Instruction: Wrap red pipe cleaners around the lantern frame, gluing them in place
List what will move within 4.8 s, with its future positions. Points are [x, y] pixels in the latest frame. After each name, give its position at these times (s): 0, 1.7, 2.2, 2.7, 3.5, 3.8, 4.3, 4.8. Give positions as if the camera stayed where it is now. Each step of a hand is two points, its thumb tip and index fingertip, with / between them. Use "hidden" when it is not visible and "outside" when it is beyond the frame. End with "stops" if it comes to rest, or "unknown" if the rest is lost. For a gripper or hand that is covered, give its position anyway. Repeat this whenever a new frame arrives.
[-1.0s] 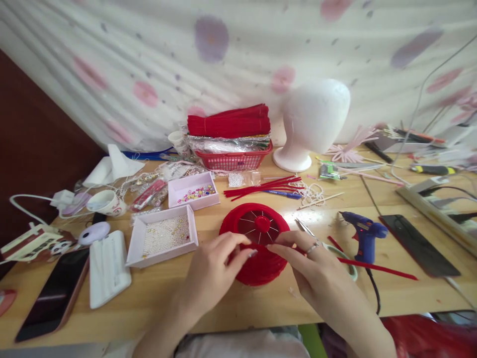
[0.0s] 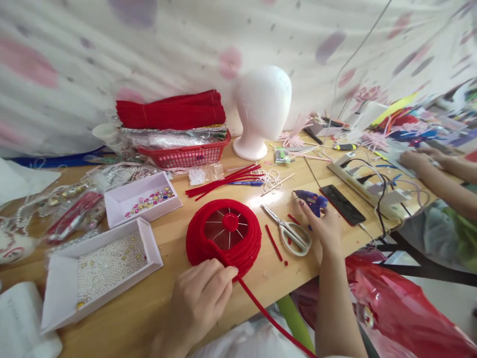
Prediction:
blue hot glue gun: [312, 203] [276, 264] [276, 262] [300, 227] [317, 202] stops
long red pipe cleaner: [268, 315] [245, 287] [244, 290] [249, 288] [267, 268] [256, 253] [249, 238] [244, 235]
left hand: [225, 272]/[238, 272] [229, 270]/[235, 273] [229, 270]/[235, 274] [230, 271]/[238, 269] [244, 280]/[253, 264] [216, 264]/[218, 248] [217, 255]/[221, 242] [215, 255]/[222, 240]
right hand: [307, 200]/[311, 198] [267, 283]/[274, 265] [269, 278]/[276, 265] unknown

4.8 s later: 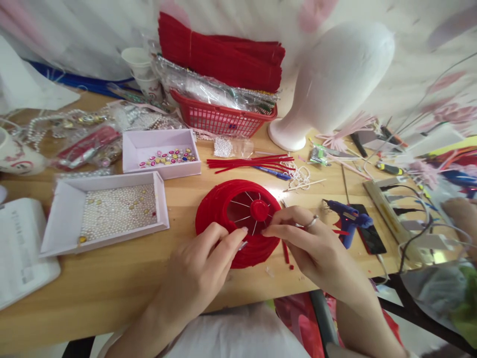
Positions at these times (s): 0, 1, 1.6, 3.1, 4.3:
red wrapped lantern frame: [240, 221] [248, 220] [245, 220] [252, 222] [254, 237]
long red pipe cleaner: [276, 232] [278, 238] [262, 248] [345, 288] [343, 315]
left hand: [234, 241]/[246, 229] [230, 237]/[246, 226] [214, 234]/[237, 220] [229, 248]/[239, 215] [196, 252]/[162, 219]
right hand: [290, 230]/[263, 235] [285, 243]/[265, 240] [271, 252]/[252, 240] [277, 239]/[257, 229] [280, 242]/[258, 231]

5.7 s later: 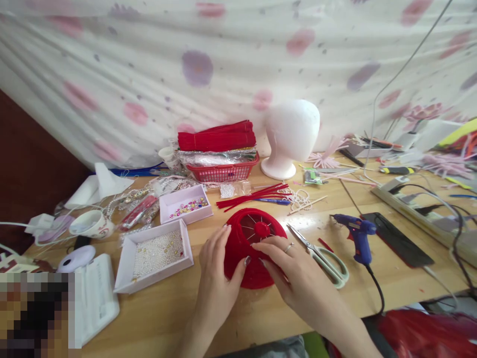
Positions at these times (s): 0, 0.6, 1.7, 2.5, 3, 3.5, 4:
red wrapped lantern frame: [255, 245] [246, 241] [248, 238] stops
long red pipe cleaner: hidden hidden [361, 282] [299, 264] [293, 248] [289, 244] [322, 244]
left hand: [239, 255]/[231, 230] [237, 258]/[241, 231] [229, 261]/[253, 242] stops
right hand: [268, 255]/[251, 245] [273, 243]/[247, 244] [273, 246]/[263, 243] [283, 246]/[280, 238] [279, 236]/[276, 242] [275, 239]/[273, 238] [272, 239]/[266, 243]

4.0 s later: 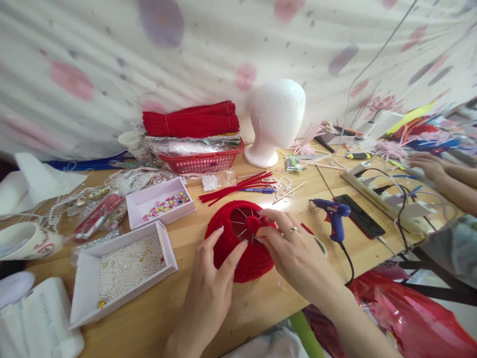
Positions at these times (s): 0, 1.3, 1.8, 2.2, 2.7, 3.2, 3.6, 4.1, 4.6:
blue hot glue gun: [334, 213] [334, 213] [334, 212] [356, 211] [328, 264] [316, 258] [317, 258] [319, 259] [322, 261]
long red pipe cleaner: [307, 230] [308, 282] stops
left hand: [223, 261]/[245, 242] [225, 265]/[244, 242] [237, 267]/[245, 243] stops

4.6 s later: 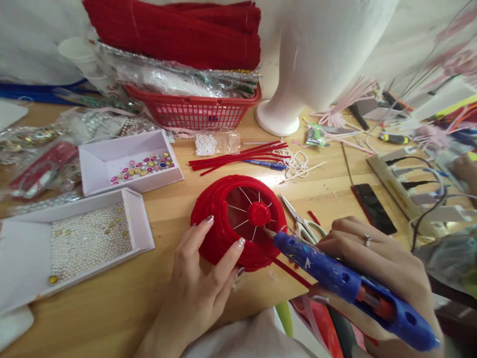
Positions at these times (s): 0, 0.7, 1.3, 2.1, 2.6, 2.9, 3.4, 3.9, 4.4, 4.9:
red wrapped lantern frame: [238, 222] [249, 222] [245, 222] [241, 225] [243, 226] [242, 224] [244, 224] [246, 225] stops
blue hot glue gun: [352, 285] [367, 203] [365, 210] stops
long red pipe cleaner: [297, 277] [297, 277] [297, 277] [315, 233] [353, 233] [352, 227] [351, 229] [344, 234] [346, 241] [337, 235]
left hand: [227, 261]/[241, 242] [236, 256]/[251, 236] [235, 255]/[247, 236] [233, 258]/[226, 229] [228, 258]/[227, 231] [229, 257]/[228, 232] [222, 258]/[223, 231] [222, 250]/[231, 224] [230, 251]/[234, 219] [225, 248]/[218, 211]
right hand: [308, 289]/[320, 268] [342, 196]/[336, 202] [378, 294]/[395, 246] [301, 245]/[270, 245] [299, 239]/[271, 243] [301, 235]/[269, 241] [298, 234]/[268, 238] [300, 235]/[269, 243] [310, 245]/[272, 243] [303, 243]/[272, 250]

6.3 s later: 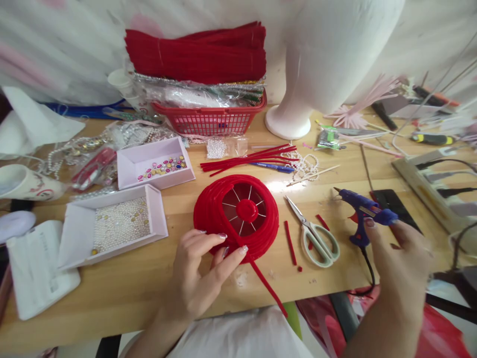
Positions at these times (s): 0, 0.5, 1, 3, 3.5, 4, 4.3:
red wrapped lantern frame: [236, 217] [233, 217] [230, 216] [229, 216] [234, 218] [232, 217] [225, 218]
blue hot glue gun: [367, 212] [347, 231] [295, 281] [277, 263] [375, 202] [353, 204] [353, 204]
long red pipe cleaner: [265, 282] [258, 280] [253, 277] [253, 277] [265, 283] [279, 270] [279, 267]
left hand: [223, 244]/[238, 246] [219, 245]/[239, 250] [214, 250]/[242, 248] [213, 255]/[242, 251] [226, 266]/[243, 251] [225, 264]/[247, 249] [215, 259]/[228, 241]

